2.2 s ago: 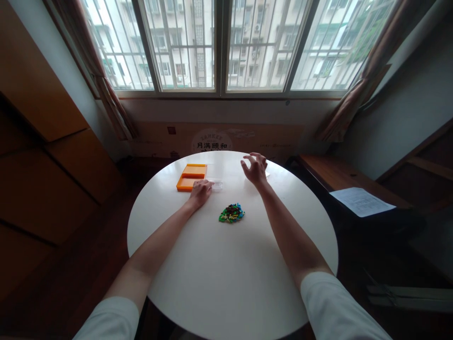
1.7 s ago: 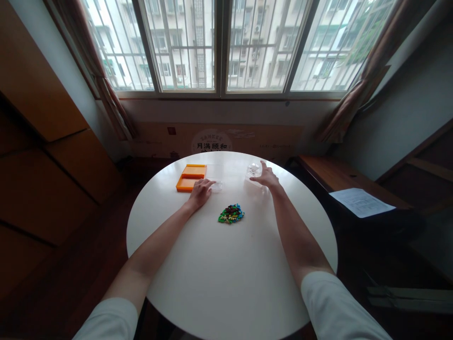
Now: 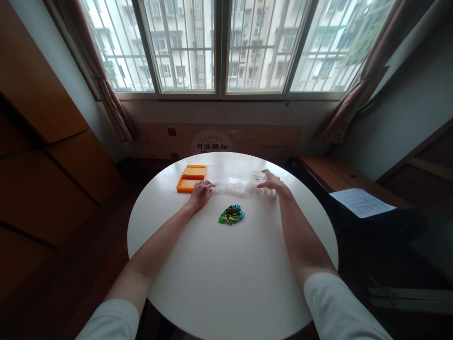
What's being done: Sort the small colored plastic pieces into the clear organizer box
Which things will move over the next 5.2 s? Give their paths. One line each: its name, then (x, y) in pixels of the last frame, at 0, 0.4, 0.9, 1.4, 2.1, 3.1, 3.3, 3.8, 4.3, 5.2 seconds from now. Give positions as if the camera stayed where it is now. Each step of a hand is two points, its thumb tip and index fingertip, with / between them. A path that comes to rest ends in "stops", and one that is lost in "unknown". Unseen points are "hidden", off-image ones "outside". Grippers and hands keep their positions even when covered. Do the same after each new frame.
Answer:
large clear hinged plastic box: (236, 187) (236, 187) (236, 187) (235, 186) (228, 189) (224, 191) (223, 192) (231, 193) (234, 190) (237, 187)
left hand: (211, 190)/(216, 187) (211, 191)/(216, 188) (211, 190)/(216, 187) (222, 193)/(225, 189) (225, 197)/(233, 192) (222, 199)/(229, 195) (220, 201)/(228, 196) (222, 201)/(228, 196) (223, 201)/(230, 196) (225, 200)/(233, 193)
right hand: (257, 186)/(262, 172) (257, 180)/(261, 170) (244, 178)/(243, 170) (236, 191)/(233, 182) (234, 192)/(231, 186) (231, 195)/(230, 191) (231, 195)/(231, 194) (232, 193)/(230, 189) (235, 177)/(234, 178) (237, 179)/(241, 182)

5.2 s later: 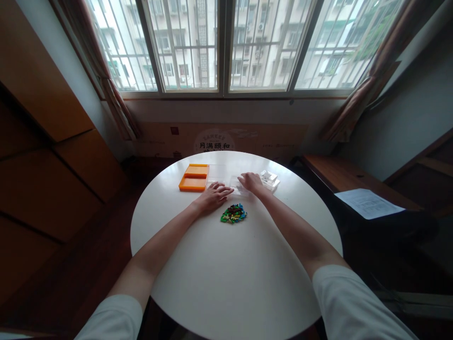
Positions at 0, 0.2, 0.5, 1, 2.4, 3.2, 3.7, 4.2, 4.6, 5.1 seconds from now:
left hand: (227, 198)/(235, 191) (227, 198)/(235, 189) (227, 196)/(235, 187) (228, 197)/(235, 188) (222, 184)/(223, 177) (230, 192)/(223, 181) (230, 193)/(223, 179) (228, 190)/(221, 175) stops
right hand: (239, 177)/(243, 180) (237, 179)/(240, 179) (234, 177)/(235, 173) (233, 178)/(234, 178) (241, 181)/(239, 178) (237, 180)/(239, 179) (237, 180)/(239, 179) (235, 180)/(238, 179) (233, 183)/(236, 177) (233, 190)/(237, 178)

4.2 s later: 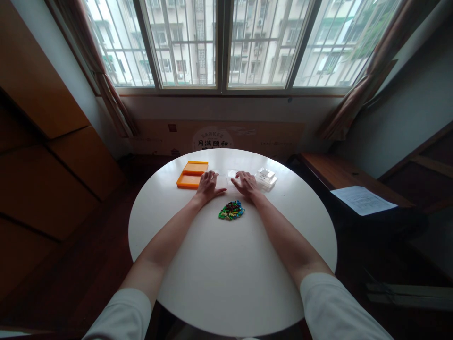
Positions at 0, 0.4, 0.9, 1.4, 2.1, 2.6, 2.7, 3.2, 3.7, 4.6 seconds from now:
left hand: (226, 190)/(219, 175) (225, 190)/(219, 176) (225, 189)/(219, 175) (225, 188)/(217, 174) (226, 188)/(221, 173) (226, 189)/(221, 174) (226, 190)/(220, 176) (226, 191)/(221, 177) (221, 186)/(220, 179) (222, 187)/(225, 182)
right hand: (232, 180)/(236, 179) (230, 183)/(233, 177) (230, 190)/(234, 177) (230, 186)/(236, 172) (228, 178)/(231, 172) (231, 179)/(240, 168) (232, 180)/(242, 169) (233, 187)/(238, 174) (231, 189)/(234, 176) (248, 175)/(256, 165)

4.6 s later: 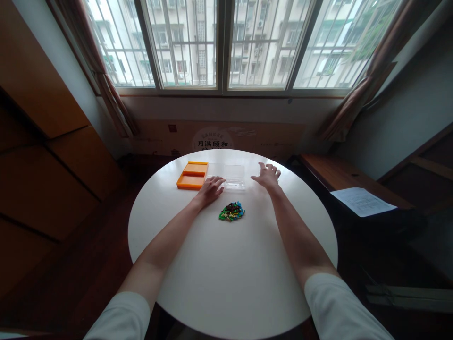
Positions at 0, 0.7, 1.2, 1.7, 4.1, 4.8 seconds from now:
medium clear hinged plastic box: (265, 179) (257, 174) (228, 178) (253, 179) (220, 179) (230, 174)
small clear plastic box with label: hidden (256, 170) (227, 174) (252, 176) (257, 200) (257, 200)
left hand: (223, 187)/(226, 181) (221, 186)/(223, 178) (224, 186)/(223, 170) (219, 180)/(216, 170) (216, 185)/(218, 178) (226, 189)/(220, 169)
right hand: (249, 175)/(257, 164) (252, 179)/(256, 167) (228, 187)/(223, 172) (251, 187)/(250, 174) (228, 182)/(223, 177) (229, 160)/(231, 162)

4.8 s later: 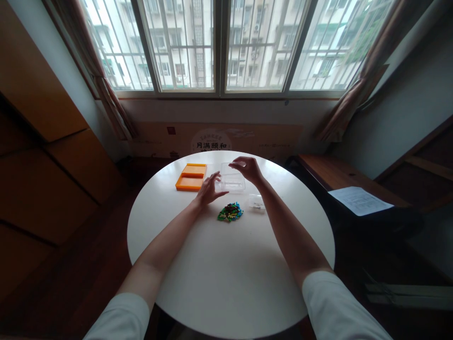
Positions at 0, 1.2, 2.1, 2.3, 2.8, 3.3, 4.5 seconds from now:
medium clear hinged plastic box: (231, 178) (236, 177) (237, 173) (249, 172) (253, 183) (252, 178) (252, 178)
left hand: (227, 192)/(221, 172) (225, 192)/(227, 187) (223, 187)/(225, 180) (222, 190)/(225, 185) (221, 192)/(227, 188) (220, 190)/(227, 183) (220, 189)/(226, 183)
right hand: (229, 165)/(231, 166) (239, 161)/(240, 167) (242, 177)/(238, 179) (254, 178)/(251, 178) (257, 191)/(255, 190) (250, 196)/(247, 187) (242, 202)/(241, 191)

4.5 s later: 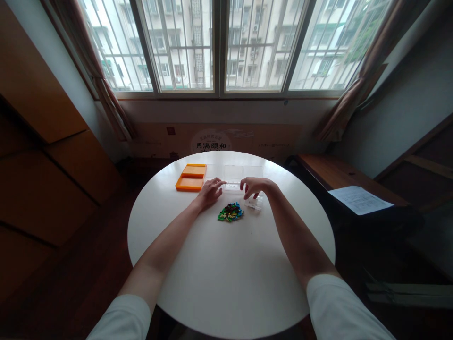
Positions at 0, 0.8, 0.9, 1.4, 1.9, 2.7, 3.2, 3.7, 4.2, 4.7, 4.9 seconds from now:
small clear plastic box with label: (253, 200) (232, 185) (229, 182) (222, 178) (221, 179) (220, 182) (224, 184) (233, 180) (235, 181) (232, 179) (227, 174)
left hand: (221, 189)/(227, 183) (226, 189)/(225, 183) (228, 191)/(226, 182) (226, 189)/(218, 175) (222, 182)/(218, 179) (224, 185)/(221, 183) (226, 187)/(224, 182) (229, 195)/(229, 181) (229, 194)/(229, 181) (228, 192)/(226, 180) (226, 189)/(223, 178)
right hand: (243, 203)/(241, 191) (240, 190)/(235, 182) (236, 184)/(231, 177) (227, 184)/(220, 169) (227, 183)/(219, 176) (226, 188)/(218, 178) (231, 185)/(223, 176) (232, 169)/(231, 166) (231, 167)/(234, 170) (231, 167)/(233, 166) (230, 168)/(231, 163)

